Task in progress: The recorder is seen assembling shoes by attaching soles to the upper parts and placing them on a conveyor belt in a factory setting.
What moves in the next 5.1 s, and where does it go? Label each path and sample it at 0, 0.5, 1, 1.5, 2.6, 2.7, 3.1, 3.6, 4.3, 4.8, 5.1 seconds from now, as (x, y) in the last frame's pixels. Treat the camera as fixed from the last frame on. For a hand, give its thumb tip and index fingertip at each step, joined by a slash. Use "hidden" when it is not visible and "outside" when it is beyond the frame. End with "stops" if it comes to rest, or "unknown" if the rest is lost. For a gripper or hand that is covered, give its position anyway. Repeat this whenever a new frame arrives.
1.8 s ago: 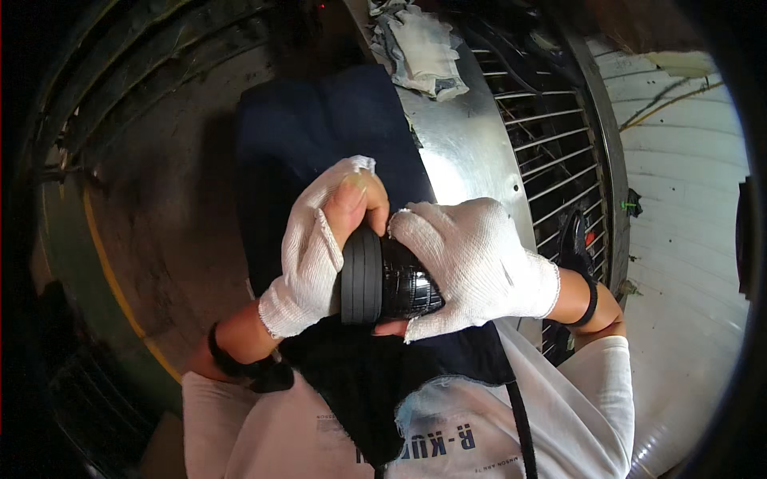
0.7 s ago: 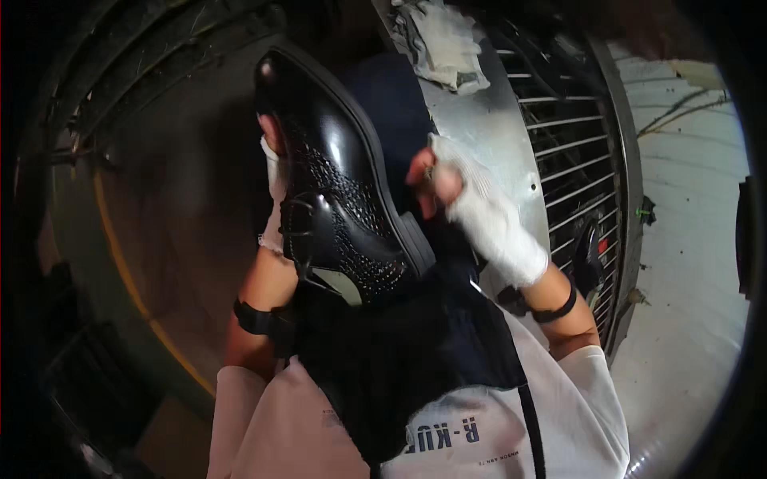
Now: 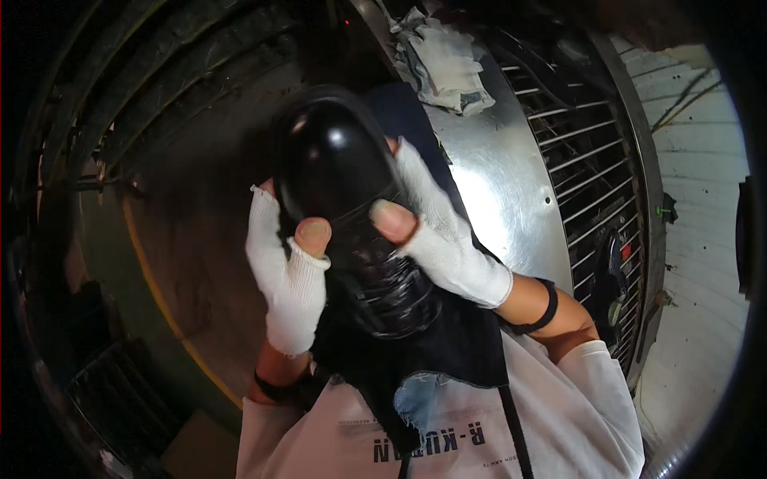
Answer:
black leather shoe with sole: (354, 210) (380, 220) (371, 172) (359, 141) (608, 244) stops
black leather shoe upper on last: hidden hidden hidden hidden (601, 75) (601, 75) (601, 75) (554, 79) (539, 158) (412, 199) (460, 174)
black rubber sole: hidden hidden hidden hidden (522, 68) (530, 58) (438, 140) (374, 162) (390, 175) (386, 204) (384, 220)
left hand: (308, 217)/(285, 166) (305, 103)/(334, 114) (305, 132)/(303, 104) (343, 214)/(324, 183) (375, 157)/(389, 159) (379, 158)/(392, 158) (434, 157)/(443, 153) (369, 183)/(371, 185) (360, 147)/(353, 119) (325, 103)/(384, 83) (397, 118)/(391, 86)
right hand: (372, 214)/(375, 136) (426, 190)/(395, 198) (406, 152)/(388, 153) (388, 143)/(386, 155) (541, 102)/(548, 115) (546, 95)/(551, 115) (528, 61)/(506, 84) (556, 88)/(568, 70) (560, 178)/(542, 152) (448, 190)/(420, 199) (464, 153)/(438, 168)

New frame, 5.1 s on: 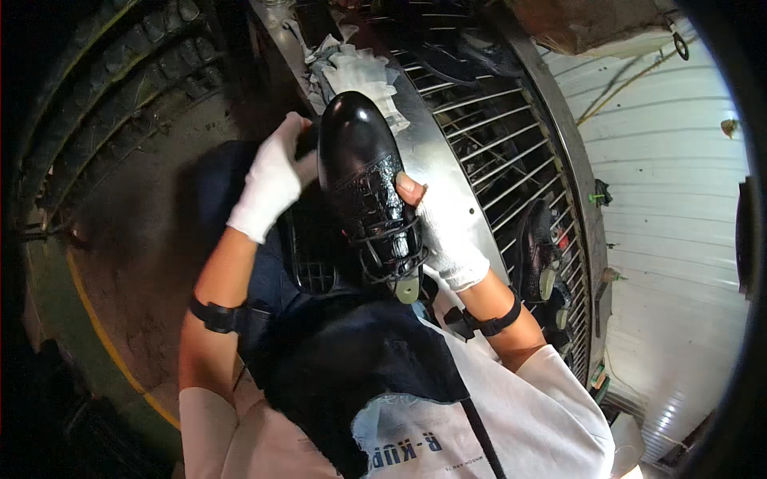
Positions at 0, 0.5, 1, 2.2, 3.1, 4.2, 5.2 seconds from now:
black leather shoe upper on last: (372, 198) (287, 231) (277, 235) (360, 194) (341, 294) (251, 234) (280, 233)
black rubber sole: (312, 245) (226, 196) (235, 208) (309, 199) (310, 300) (291, 199) (224, 230)
left hand: (316, 146)/(309, 115) (191, 130)/(252, 99) (208, 159)/(272, 113) (295, 194)/(294, 151) (287, 248)/(315, 252) (212, 211)/(283, 200) (186, 224)/(222, 160)
right hand: (377, 175)/(355, 191) (324, 199)/(297, 220) (328, 200)/(305, 230) (365, 211)/(346, 145) (351, 348)/(341, 245) (311, 357)/(296, 330) (309, 201)/(280, 191)

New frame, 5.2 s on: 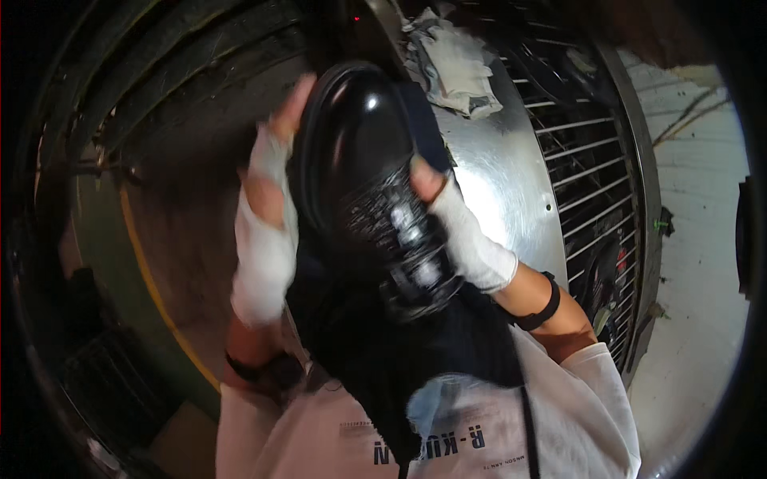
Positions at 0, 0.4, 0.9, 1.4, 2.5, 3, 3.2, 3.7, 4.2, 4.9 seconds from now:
black leather shoe upper on last: (383, 192) (377, 219) (369, 160) (371, 141) (518, 123) (598, 245) (608, 266) stops
black rubber sole: (304, 180) (340, 240) (338, 169) (337, 138) (463, 107) hidden hidden hidden hidden hidden
black rubber sole: hidden (541, 74) (541, 74) (541, 74) (541, 74) (541, 74) (541, 74) (484, 126) (371, 169) (398, 161)
left hand: (267, 160)/(316, 101) (320, 117)/(333, 90) (334, 168)/(342, 153) (342, 167)/(337, 155) (405, 138)/(425, 108) (387, 157)/(395, 160) (384, 158)/(392, 161) (427, 162)/(428, 129) (374, 166)/(380, 169) (394, 170)/(398, 173)
right hand: (409, 166)/(370, 151) (463, 201)/(416, 202) (410, 134)/(384, 143) (395, 133)/(383, 133) (530, 129)/(509, 116) (580, 204)/(595, 191) (533, 120)/(540, 113) (525, 71)/(509, 86) (544, 117)/(567, 97) (566, 103)/(568, 92)

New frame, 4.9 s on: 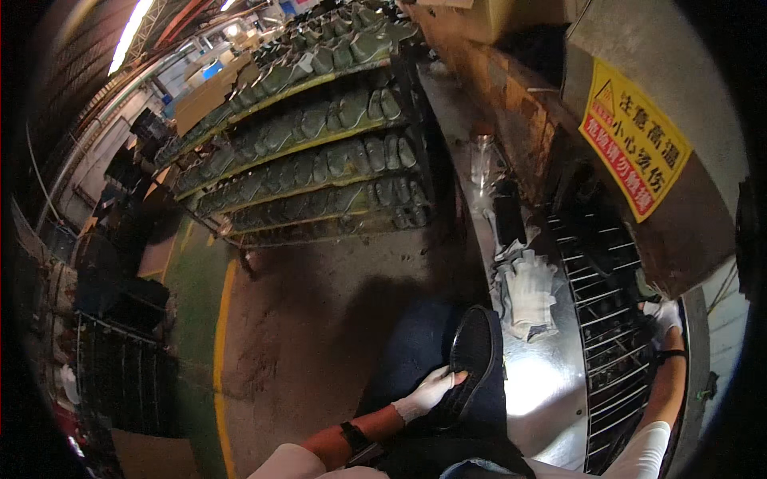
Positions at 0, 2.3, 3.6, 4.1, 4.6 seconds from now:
black leather shoe upper on last: (645, 287) (519, 384) (441, 399) (413, 387) (483, 392)
black rubber sole: (467, 365) (465, 379) (410, 358) (426, 342) (450, 384)
left hand: (462, 372)/(466, 373) (482, 341)/(476, 318) (445, 406)/(450, 323) (381, 400)/(368, 311) (461, 370)/(474, 341)
right hand: (628, 305)/(633, 292) (553, 370)/(509, 372) (474, 387)/(449, 389) (488, 400)/(474, 391) (472, 414)/(485, 359)

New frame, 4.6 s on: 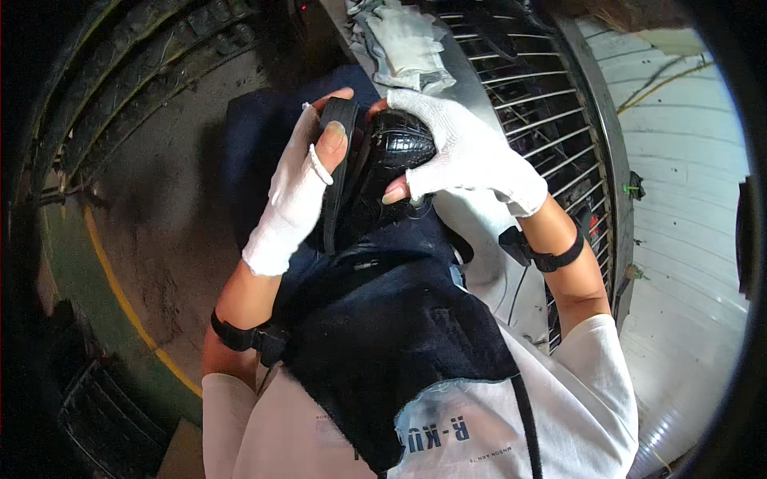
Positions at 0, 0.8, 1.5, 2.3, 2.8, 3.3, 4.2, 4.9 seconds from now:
black leather shoe upper on last: (393, 162) (387, 271) (375, 182) (307, 198) (321, 199) (346, 208) (321, 136) (563, 189)
black rubber sole: (336, 168) (341, 274) (327, 247) (336, 113) (321, 180) (312, 236) (285, 130) hidden
left hand: (344, 133)/(345, 97) (316, 192)/(351, 220) (219, 157)/(289, 148) (220, 181)/(286, 140) (234, 226)/(215, 164) (265, 120)/(279, 81) (284, 153)/(310, 144) (318, 140)/(340, 142)
right hand: (391, 202)/(372, 115) (384, 327)/(379, 219) (423, 61)/(344, 137) (334, 197)/(362, 100) (347, 193)/(358, 124) (429, 197)/(380, 190) (334, 138)/(332, 145) (570, 199)/(569, 192)

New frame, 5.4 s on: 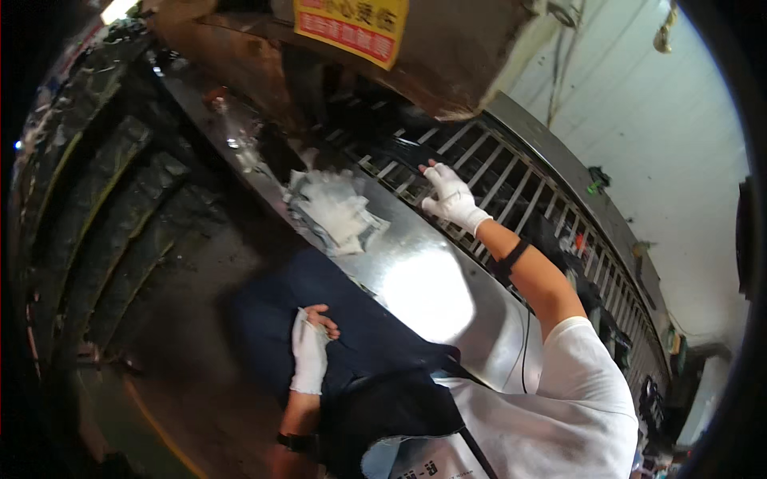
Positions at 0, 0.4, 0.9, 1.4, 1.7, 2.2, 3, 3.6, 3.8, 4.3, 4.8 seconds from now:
black leather shoe upper on last: (440, 128) (440, 128) (440, 128) (440, 128) (440, 128) (440, 128) (426, 146) (347, 370) (318, 377) (365, 332) (313, 368)
black rubber sole: (407, 153) (427, 173) (322, 292) (321, 320) (336, 339) (339, 319) (343, 318) (333, 307) (327, 301) (347, 350) (263, 345)
left hand: (311, 310)/(323, 308) (327, 315)/(344, 309) (360, 337)/(362, 301) (368, 362)/(353, 335) (363, 360)/(369, 332) (331, 336)/(338, 328) (340, 331)/(346, 330) (310, 290)/(331, 258) (257, 343)/(284, 295) (333, 281)/(323, 267) (222, 309)/(257, 272)
right hand: (425, 200)/(424, 168) (455, 188)/(455, 180) (401, 232)/(360, 287) (337, 368)/(333, 343) (372, 323)/(360, 326) (466, 186)/(478, 157) (460, 178)/(461, 141) (394, 353)/(364, 365) (367, 349)/(355, 312) (400, 292)/(395, 308) (341, 326)/(328, 343)

